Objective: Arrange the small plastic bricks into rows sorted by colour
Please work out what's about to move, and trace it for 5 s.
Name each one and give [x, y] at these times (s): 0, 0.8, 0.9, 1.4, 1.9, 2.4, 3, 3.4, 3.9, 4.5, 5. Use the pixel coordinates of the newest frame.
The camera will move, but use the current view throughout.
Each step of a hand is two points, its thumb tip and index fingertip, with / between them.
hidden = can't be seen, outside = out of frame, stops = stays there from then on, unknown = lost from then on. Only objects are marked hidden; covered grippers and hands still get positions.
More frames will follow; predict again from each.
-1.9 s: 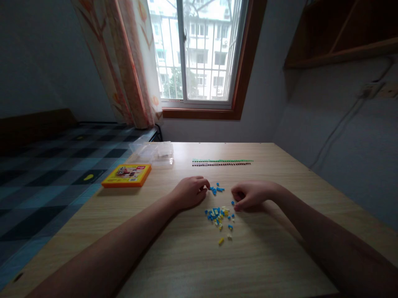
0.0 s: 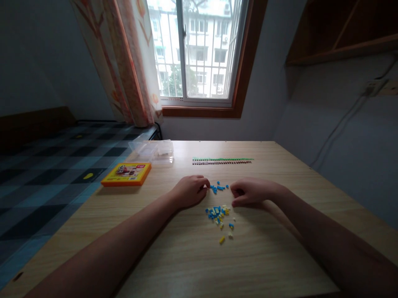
left hand: [207, 190]/[209, 189] [207, 189]/[210, 189] [207, 189]/[210, 188] [207, 189]/[210, 189] [206, 188]/[209, 189] [209, 206]/[203, 202] [206, 205]/[200, 201] [211, 194]/[202, 195] [210, 204]/[201, 198] [212, 207]/[202, 199] [214, 206]/[202, 199]
right hand: [234, 206]/[242, 200] [233, 219]/[246, 210] [232, 222]/[246, 212] [233, 224]/[245, 213] [232, 198]/[239, 195] [219, 206]/[233, 203] [217, 202]/[231, 202] [216, 200]/[230, 203] [219, 198]/[230, 202] [221, 213]/[217, 212] [220, 213]/[217, 211]

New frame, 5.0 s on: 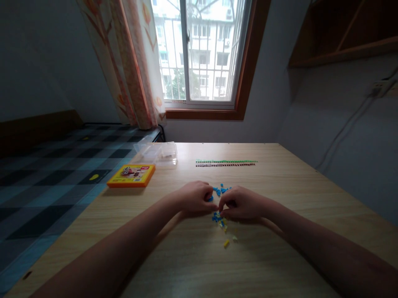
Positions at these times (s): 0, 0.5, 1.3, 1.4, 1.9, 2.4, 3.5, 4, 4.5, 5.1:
right hand: [224, 215]/[221, 213] [228, 212]/[223, 215] [229, 213]/[223, 216] [227, 212]/[222, 215] [228, 214]/[219, 217] [224, 210]/[218, 213] [222, 210]/[214, 212] [225, 215]/[215, 218] [226, 207]/[218, 210] [225, 208]/[217, 209]

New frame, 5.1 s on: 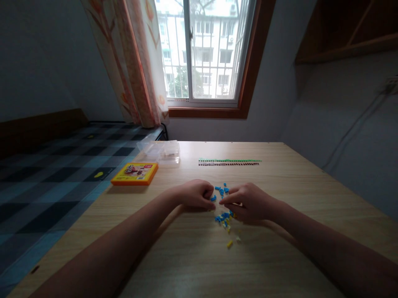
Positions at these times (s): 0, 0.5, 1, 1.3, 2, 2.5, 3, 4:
right hand: [228, 207]/[220, 209] [234, 215]/[225, 220] [229, 219]/[219, 222] [228, 220]/[218, 222] [227, 211]/[220, 214] [234, 215]/[225, 220] [237, 212]/[230, 218] [238, 210]/[229, 217]

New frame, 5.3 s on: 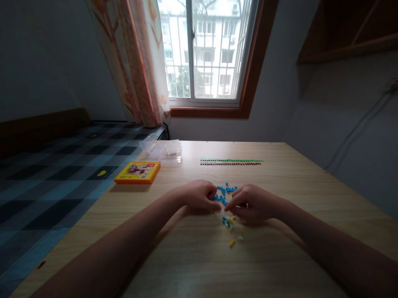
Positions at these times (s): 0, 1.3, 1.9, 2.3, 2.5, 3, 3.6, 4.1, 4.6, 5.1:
left hand: [221, 210]/[208, 201] [220, 210]/[207, 201] [220, 209]/[207, 201] [220, 207]/[208, 201] [221, 207]/[208, 201] [221, 207]/[207, 201] [220, 207]/[207, 201] [221, 208]/[207, 201] [219, 204]/[206, 201] [218, 202]/[206, 200]
right hand: [235, 211]/[225, 215] [235, 210]/[226, 214] [238, 226]/[227, 235] [233, 198]/[225, 199] [237, 204]/[229, 209] [247, 209]/[239, 217] [243, 209]/[234, 214] [241, 200]/[231, 203] [248, 210]/[239, 216] [240, 197]/[231, 200]

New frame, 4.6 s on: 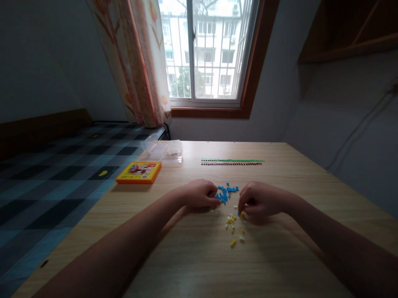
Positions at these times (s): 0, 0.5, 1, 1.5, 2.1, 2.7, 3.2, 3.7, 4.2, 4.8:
left hand: [220, 204]/[208, 200] [219, 202]/[207, 199] [211, 195]/[202, 196] [213, 199]/[200, 198] [222, 206]/[208, 202] [222, 201]/[215, 193] [234, 207]/[226, 203] [215, 185]/[216, 185] [215, 186]/[213, 186] [211, 184]/[212, 186]
right hand: [250, 209]/[240, 216] [241, 197]/[232, 199] [242, 199]/[253, 202] [237, 201]/[249, 204] [231, 206]/[243, 210] [239, 181]/[252, 190] [239, 177]/[252, 187] [237, 180]/[240, 186] [235, 182]/[231, 182] [231, 193]/[227, 192]

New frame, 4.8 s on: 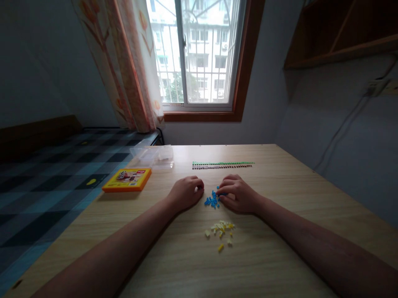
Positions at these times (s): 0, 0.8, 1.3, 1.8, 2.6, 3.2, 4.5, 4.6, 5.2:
small blue brick: hidden hidden hidden [213, 195] [204, 190] stops
left hand: [201, 190]/[202, 191] [199, 188]/[201, 190] [202, 187]/[204, 185] [212, 195]/[213, 193] [204, 192]/[204, 191] [198, 187]/[202, 186] stops
right hand: [220, 198]/[216, 198] [222, 191]/[220, 195] [222, 189]/[222, 190] [217, 195]/[220, 195] [215, 208]/[207, 204] [212, 206]/[209, 207] [210, 211]/[208, 213] [211, 204]/[206, 204] [220, 191]/[214, 190]

